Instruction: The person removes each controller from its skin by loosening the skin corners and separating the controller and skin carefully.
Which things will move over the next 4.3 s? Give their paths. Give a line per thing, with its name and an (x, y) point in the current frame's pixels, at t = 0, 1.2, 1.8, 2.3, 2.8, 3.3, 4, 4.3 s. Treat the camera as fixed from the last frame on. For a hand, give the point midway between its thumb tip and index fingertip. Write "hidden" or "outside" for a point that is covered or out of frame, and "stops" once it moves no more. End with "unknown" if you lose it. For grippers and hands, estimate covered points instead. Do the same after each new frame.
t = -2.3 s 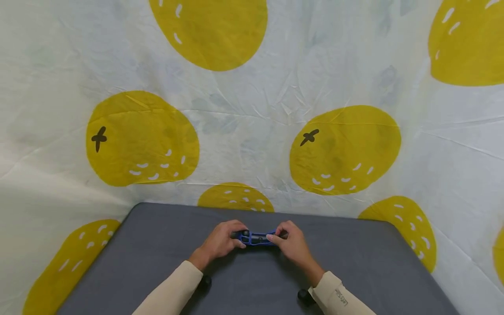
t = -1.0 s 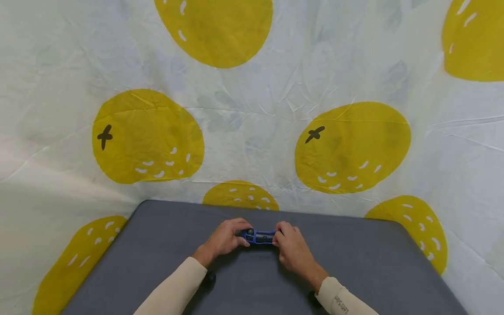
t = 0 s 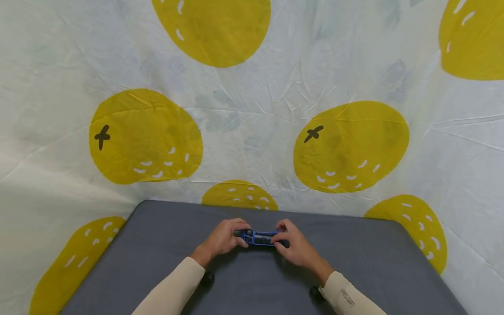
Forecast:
right hand: (277, 246) (279, 247) (281, 246) (285, 247) (292, 247) (282, 241) (274, 245) (274, 245)

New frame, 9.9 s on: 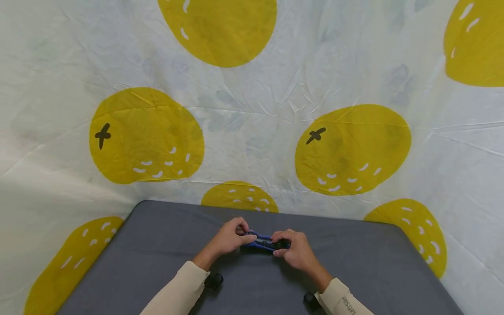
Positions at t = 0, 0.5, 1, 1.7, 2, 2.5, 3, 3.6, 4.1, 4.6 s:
left hand: (257, 236) (259, 238) (262, 246) (253, 240) (249, 241) (245, 241) (241, 239) (258, 243) stops

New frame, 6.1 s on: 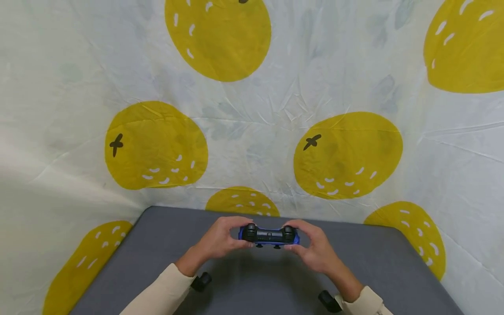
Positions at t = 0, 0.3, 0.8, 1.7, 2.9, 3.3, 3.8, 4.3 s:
left hand: (260, 238) (260, 238) (261, 236) (263, 230) (261, 227) (261, 230) (258, 235) (258, 235)
right hand: (289, 239) (289, 238) (291, 237) (293, 230) (294, 225) (294, 226) (294, 223) (294, 221)

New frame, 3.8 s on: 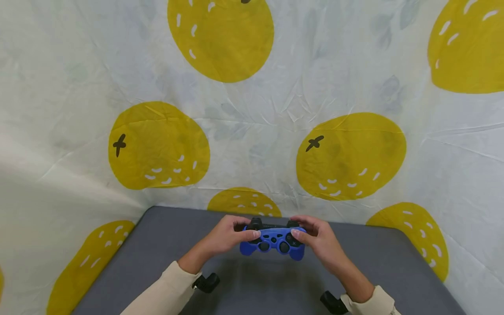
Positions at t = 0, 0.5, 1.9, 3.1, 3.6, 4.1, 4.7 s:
left hand: (260, 237) (260, 236) (261, 223) (263, 225) stops

